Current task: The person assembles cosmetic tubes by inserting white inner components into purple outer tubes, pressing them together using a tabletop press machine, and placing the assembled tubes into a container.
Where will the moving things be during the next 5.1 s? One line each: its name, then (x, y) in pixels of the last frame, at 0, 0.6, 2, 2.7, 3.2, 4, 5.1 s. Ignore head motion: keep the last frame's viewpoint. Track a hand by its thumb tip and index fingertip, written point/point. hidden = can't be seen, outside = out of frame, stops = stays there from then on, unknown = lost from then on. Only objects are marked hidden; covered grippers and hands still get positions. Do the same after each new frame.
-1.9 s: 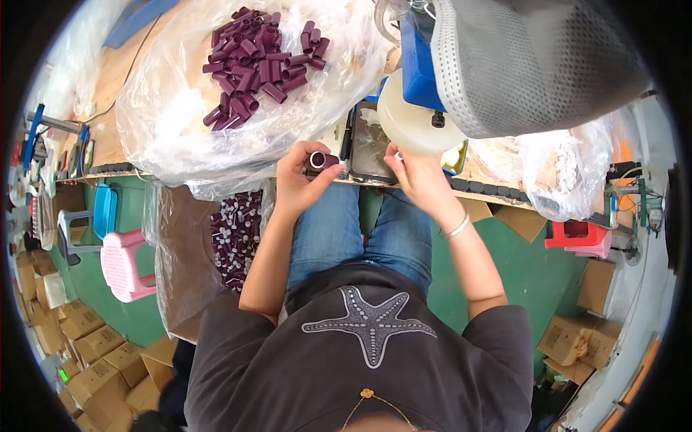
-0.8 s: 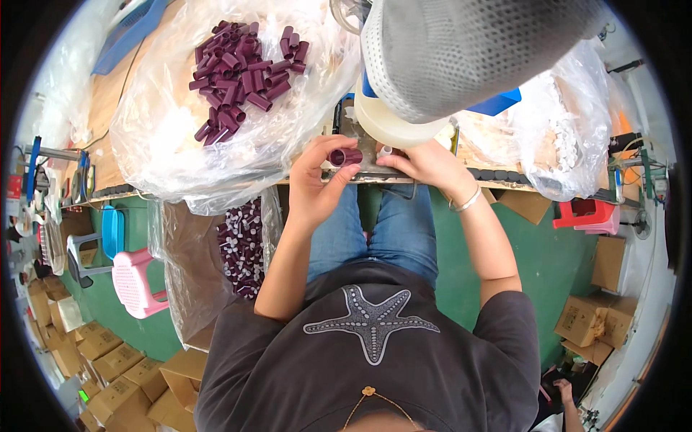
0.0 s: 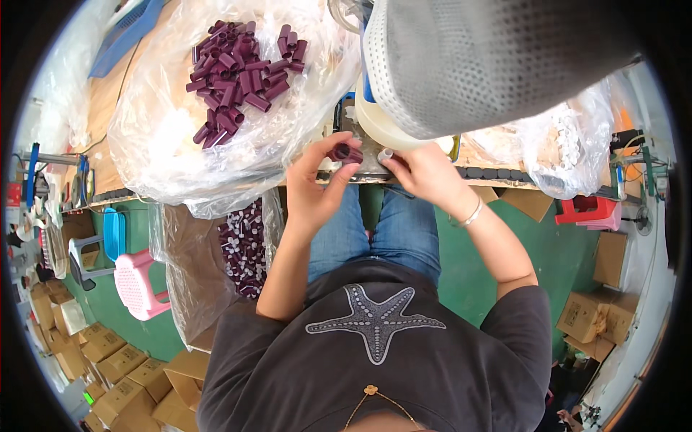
purple outer tube: (347, 153) (386, 156) (365, 156) (374, 153) (382, 155) (382, 155) hidden
left hand: (354, 166)/(347, 136) (388, 167)/(386, 146) (368, 159)/(369, 141) (376, 161)/(374, 145) (382, 164)/(378, 147) (381, 164)/(381, 145) (375, 177)/(365, 151)
right hand: (387, 165)/(387, 153) (428, 188)/(430, 176) (533, 138)/(533, 129) (451, 139)/(452, 133) (452, 134)/(453, 130) (417, 150)/(418, 144) (431, 188)/(430, 176)

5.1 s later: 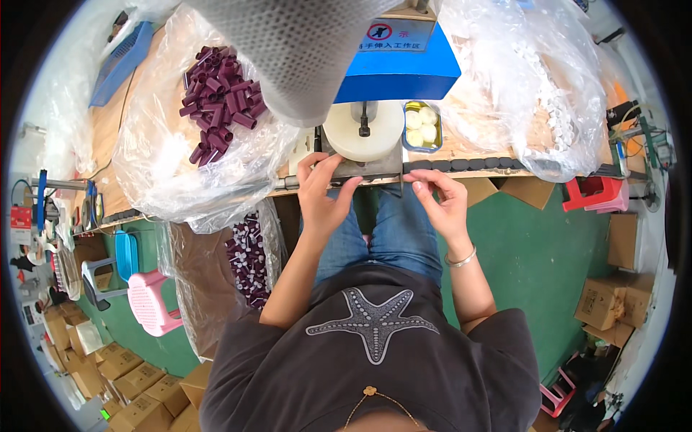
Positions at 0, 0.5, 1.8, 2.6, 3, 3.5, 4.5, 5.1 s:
purple outer tube: hidden hidden hidden (293, 161) (297, 160) (304, 161) (313, 164) (317, 168)
left hand: (358, 179)/(344, 155) (368, 171)/(367, 150) (236, 183)/(232, 170) (287, 166)/(282, 146) (301, 170)/(290, 147) (311, 170)/(301, 148) (316, 171)/(308, 151) (318, 177)/(314, 158)
right hand: (414, 185)/(412, 173) (398, 183)/(399, 156) (458, 61)/(465, 60) (368, 160)/(365, 153) (368, 159)/(359, 152) (366, 164)/(362, 158) (369, 160)/(364, 147) (369, 166)/(359, 144)

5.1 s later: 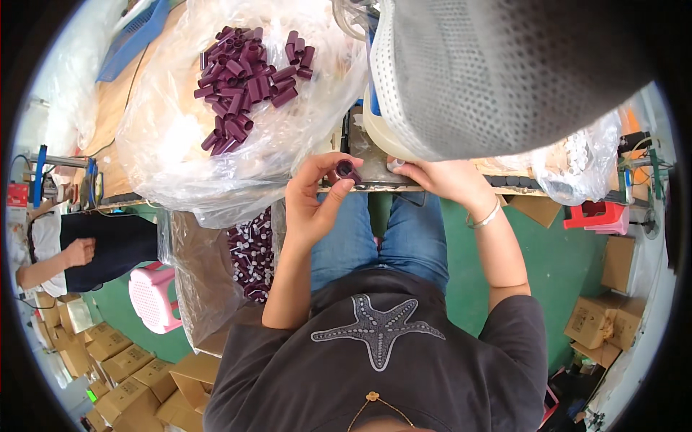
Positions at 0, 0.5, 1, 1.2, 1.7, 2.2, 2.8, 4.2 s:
purple outer tube: (347, 171) (359, 174) (394, 163) (395, 164) (394, 161) (391, 164) (381, 167) (393, 167)
left hand: (348, 180)/(344, 160) (356, 184)/(353, 159) (395, 171)/(392, 150) (397, 173)/(394, 154) (395, 170)/(393, 152) (391, 169)/(387, 151) (385, 169)/(382, 153) (391, 173)/(389, 152)
right hand: (399, 173)/(391, 149) (394, 172)/(397, 158) (429, 198)/(430, 187) (433, 201)/(432, 191) (422, 213)/(423, 206) (462, 205)/(465, 199) (547, 125)/(551, 130) (394, 168)/(401, 151)

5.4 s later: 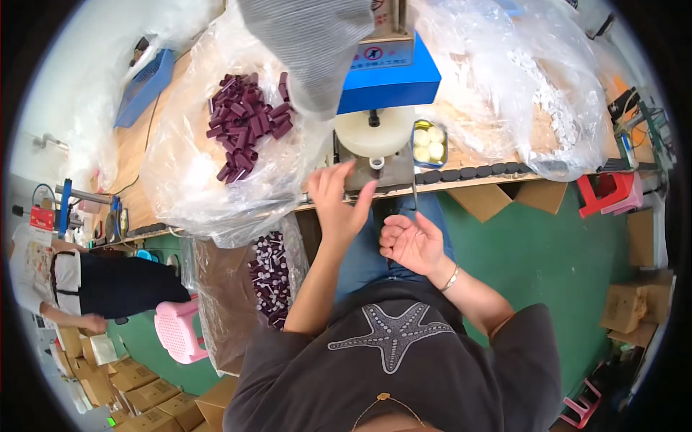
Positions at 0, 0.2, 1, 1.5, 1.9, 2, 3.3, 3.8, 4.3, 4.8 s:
purple outer tube: (376, 171) (370, 171) (386, 200) hidden hidden hidden hidden hidden hidden hidden
white plastic insert: (376, 162) (371, 163) (396, 193) hidden hidden hidden hidden hidden hidden hidden
purple outer tube: hidden hidden hidden hidden hidden hidden (310, 178) (316, 174) (351, 175) (375, 171)
left hand: (369, 183)/(354, 166) (383, 173)/(368, 156) (381, 212)/(377, 194) (242, 270)/(233, 269) (271, 139)/(266, 135) (285, 136)/(281, 125) (324, 178)/(313, 168) (329, 177)/(316, 162) (365, 180)/(355, 165) (381, 179)/(378, 168)
right hand: (420, 211)/(387, 220) (411, 218)/(389, 222) (395, 196)/(392, 193) (453, 76)/(460, 74) (466, 77)/(470, 78) (445, 102)/(443, 97) (380, 177)/(373, 166) (378, 179)/(377, 170) (385, 186)/(385, 167) (415, 217)/(414, 208)

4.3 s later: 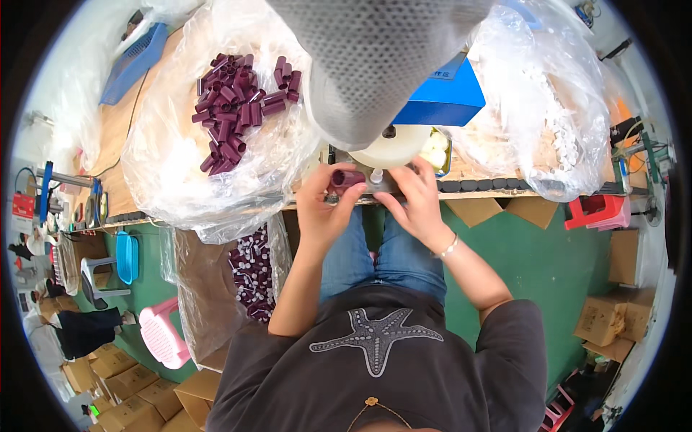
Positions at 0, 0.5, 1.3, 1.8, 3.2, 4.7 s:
purple outer tube: (347, 178) (373, 174) (359, 180) (361, 180) (373, 173) (383, 206)
white plastic insert: hidden hidden hidden hidden (376, 166) (402, 196)
left hand: (363, 185)/(353, 168) (378, 183)/(376, 171) (364, 184)/(364, 162) (368, 182)/(367, 168) (373, 182)/(372, 163) (389, 220)/(390, 201)
right hand: (381, 192)/(385, 172) (409, 226)/(409, 217) (554, 167)/(559, 161) (552, 133)/(552, 135) (376, 175)/(377, 161) (403, 202)/(395, 191)

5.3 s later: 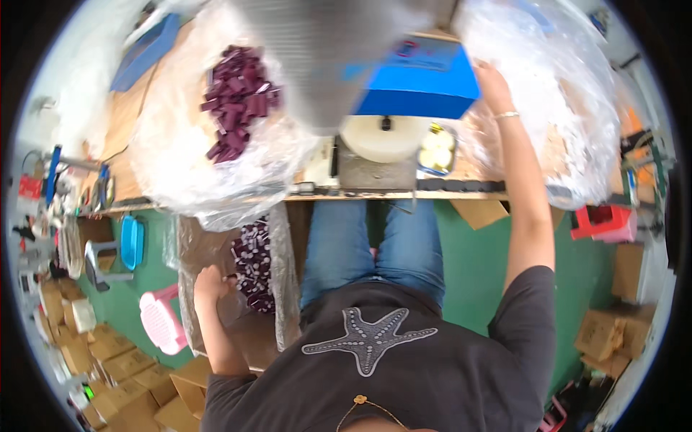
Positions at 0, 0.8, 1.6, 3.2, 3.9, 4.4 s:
purple outer tube: hidden hidden (318, 167) (380, 169) (369, 167) (370, 167)
left hand: (232, 275)/(224, 273) (268, 112)/(263, 105) (325, 178)/(312, 152) (388, 177)/(380, 164) (382, 178)/(372, 163) (381, 176)/(373, 163)
right hand: (474, 76)/(474, 72) (386, 172)/(382, 165) (383, 172)/(374, 164) (415, 209)/(416, 201) (560, 164)/(560, 161) (537, 172)/(541, 162)

